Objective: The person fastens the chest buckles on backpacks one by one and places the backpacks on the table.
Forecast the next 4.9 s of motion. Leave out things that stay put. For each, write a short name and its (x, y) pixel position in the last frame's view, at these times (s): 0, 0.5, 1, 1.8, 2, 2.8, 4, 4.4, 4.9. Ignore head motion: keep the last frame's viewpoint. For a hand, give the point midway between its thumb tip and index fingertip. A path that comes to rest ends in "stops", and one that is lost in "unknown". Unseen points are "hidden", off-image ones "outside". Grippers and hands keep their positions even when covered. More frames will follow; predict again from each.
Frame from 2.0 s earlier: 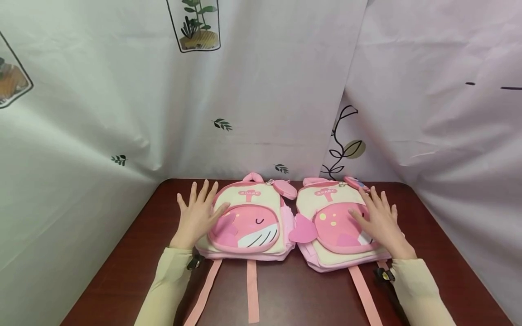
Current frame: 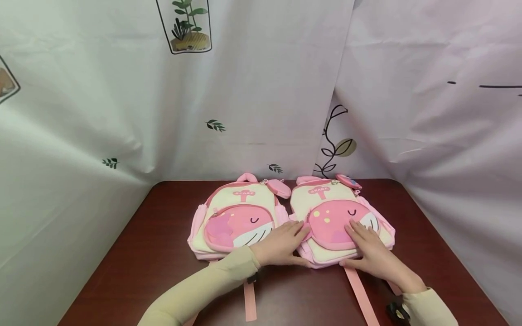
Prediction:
pink whale backpack: (337, 223) (338, 223) (338, 222) (340, 219) (341, 216) (322, 211) (324, 200) stops
left hand: (308, 249) (306, 250) (307, 249) (309, 237) (309, 227) (310, 191) (330, 175) (326, 171) (312, 163)
right hand: (342, 247) (340, 247) (338, 247) (341, 237) (343, 234) (342, 222) (338, 199) (346, 195) (350, 194)

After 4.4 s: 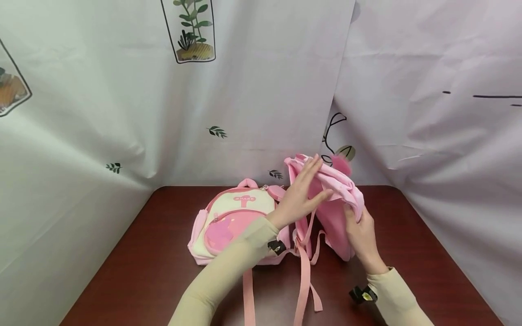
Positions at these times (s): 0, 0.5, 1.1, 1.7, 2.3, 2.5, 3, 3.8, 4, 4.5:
pink whale backpack: (325, 205) (322, 206) (323, 209) (329, 209) (332, 209) (334, 209) (337, 210) (336, 216) (335, 219) (323, 224)
left hand: (325, 176) (312, 168) (309, 175) (314, 180) (319, 184) (321, 183) (330, 191) (342, 211) (342, 215) (333, 225)
right hand: (345, 199) (348, 199) (344, 192) (354, 192) (360, 195) (361, 196) (366, 199) (374, 216) (372, 222) (357, 236)

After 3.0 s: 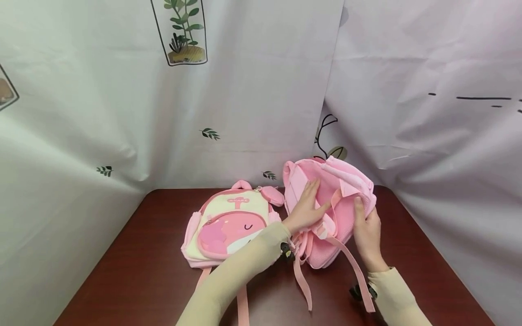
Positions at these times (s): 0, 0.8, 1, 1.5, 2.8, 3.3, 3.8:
pink whale backpack: (329, 210) (328, 216) (327, 219) (316, 224) stops
left hand: (323, 191) (334, 210) (335, 215) (326, 225) (320, 237) (314, 235) (303, 239)
right hand: (357, 198) (365, 215) (363, 221) (349, 236) (351, 260) (359, 258) (365, 248)

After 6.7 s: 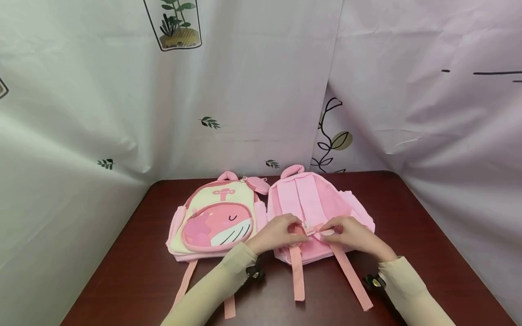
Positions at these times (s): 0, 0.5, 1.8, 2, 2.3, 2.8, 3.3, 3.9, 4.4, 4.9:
left hand: (304, 238) (301, 215) (281, 198) (280, 199) (279, 199) (281, 201) (285, 203) (302, 205) (305, 205) (305, 207)
right hand: (319, 239) (318, 241) (307, 234) (307, 236) (307, 232) (314, 213) (317, 200) stops

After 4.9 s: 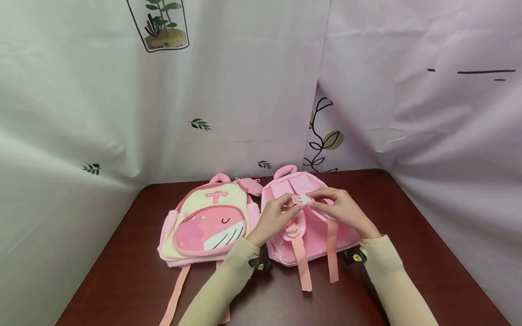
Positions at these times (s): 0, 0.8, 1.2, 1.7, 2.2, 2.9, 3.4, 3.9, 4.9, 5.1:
pink whale backpack: (310, 218) (310, 218) (310, 219) (310, 218) (310, 218) (310, 219) (310, 218) (320, 214) (337, 213) (338, 213)
left hand: (298, 208) (295, 203) (296, 205) (297, 205) (298, 205) (297, 218) (297, 232) (307, 227) (322, 223) (316, 223)
right hand: (306, 202) (308, 201) (309, 204) (309, 205) (307, 206) (305, 216) (306, 230) (315, 229) (330, 226) (325, 223)

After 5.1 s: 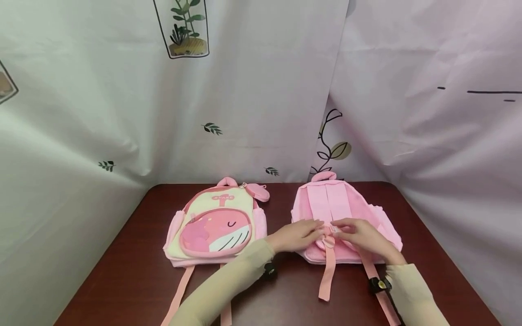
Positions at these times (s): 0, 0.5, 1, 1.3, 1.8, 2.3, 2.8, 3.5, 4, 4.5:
pink whale backpack: (216, 225) (216, 225) (216, 225) (216, 225) (218, 225) (218, 224) (222, 220) (246, 210) (247, 210) (243, 211)
left hand: (321, 230) (272, 224) (220, 232) (216, 240) (221, 250) (220, 249) (223, 238) (230, 217) (233, 215) (243, 204)
right hand: (330, 231) (303, 221) (269, 228) (258, 236) (253, 242) (253, 241) (258, 231) (271, 204) (272, 193) (259, 194)

